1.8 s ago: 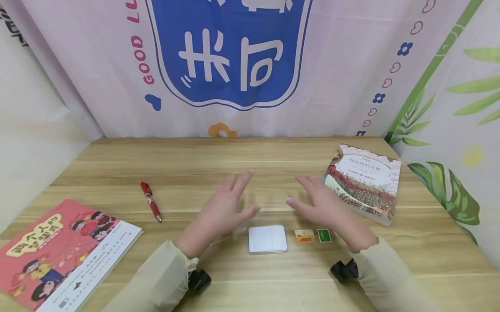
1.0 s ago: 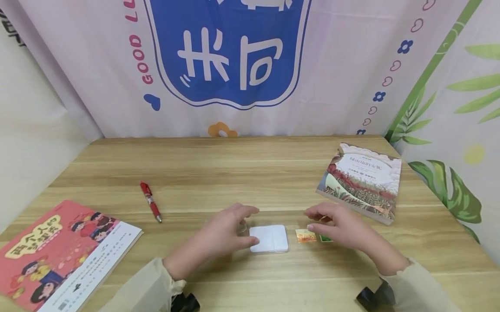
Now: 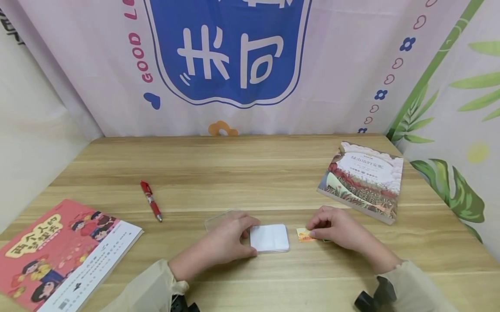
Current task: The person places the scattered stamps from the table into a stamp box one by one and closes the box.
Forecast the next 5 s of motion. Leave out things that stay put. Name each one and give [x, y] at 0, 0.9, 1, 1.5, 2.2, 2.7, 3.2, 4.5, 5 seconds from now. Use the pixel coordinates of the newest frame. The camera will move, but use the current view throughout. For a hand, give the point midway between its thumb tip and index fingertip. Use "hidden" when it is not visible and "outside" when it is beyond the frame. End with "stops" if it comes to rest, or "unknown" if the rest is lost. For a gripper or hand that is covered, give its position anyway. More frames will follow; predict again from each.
orange-yellow stamp: [307, 235] [304, 232] [301, 227] [283, 233] [268, 235] [265, 238] stops
right hand: [301, 230] [301, 229] [299, 227] [279, 228] [265, 229] [261, 230] [265, 223] [310, 221] [316, 228]

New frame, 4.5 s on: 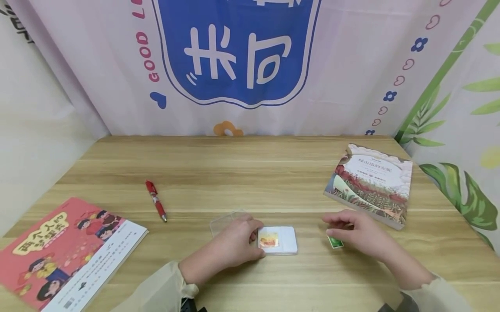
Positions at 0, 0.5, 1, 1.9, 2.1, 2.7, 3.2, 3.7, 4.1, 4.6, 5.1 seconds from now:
green stamp: [335, 240] [335, 239] [335, 240] [336, 238] [333, 236] [322, 233] [308, 233] [297, 233] [292, 236] stops
right hand: [317, 224] [322, 232] [325, 236] [327, 233] [323, 232] [313, 229] [300, 229] [289, 229] [283, 232] [280, 233] [278, 233]

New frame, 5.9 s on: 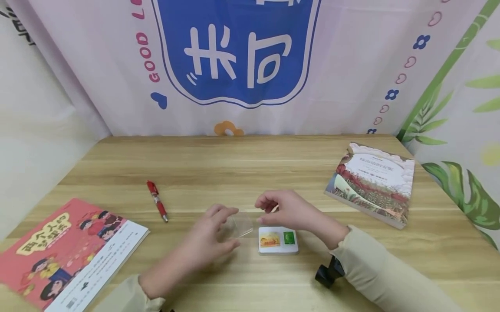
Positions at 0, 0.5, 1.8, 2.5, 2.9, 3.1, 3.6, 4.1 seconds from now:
clear plastic box lid: [233, 226] [231, 227] [233, 227] [241, 227] [247, 226] [251, 227] [259, 228] [269, 233]
left hand: [233, 226] [220, 225] [223, 228] [230, 227] [236, 227] [238, 228] [247, 230] [256, 233]
right hand: [251, 215] [234, 219] [230, 224] [240, 222] [246, 222] [249, 224] [257, 226] [265, 231]

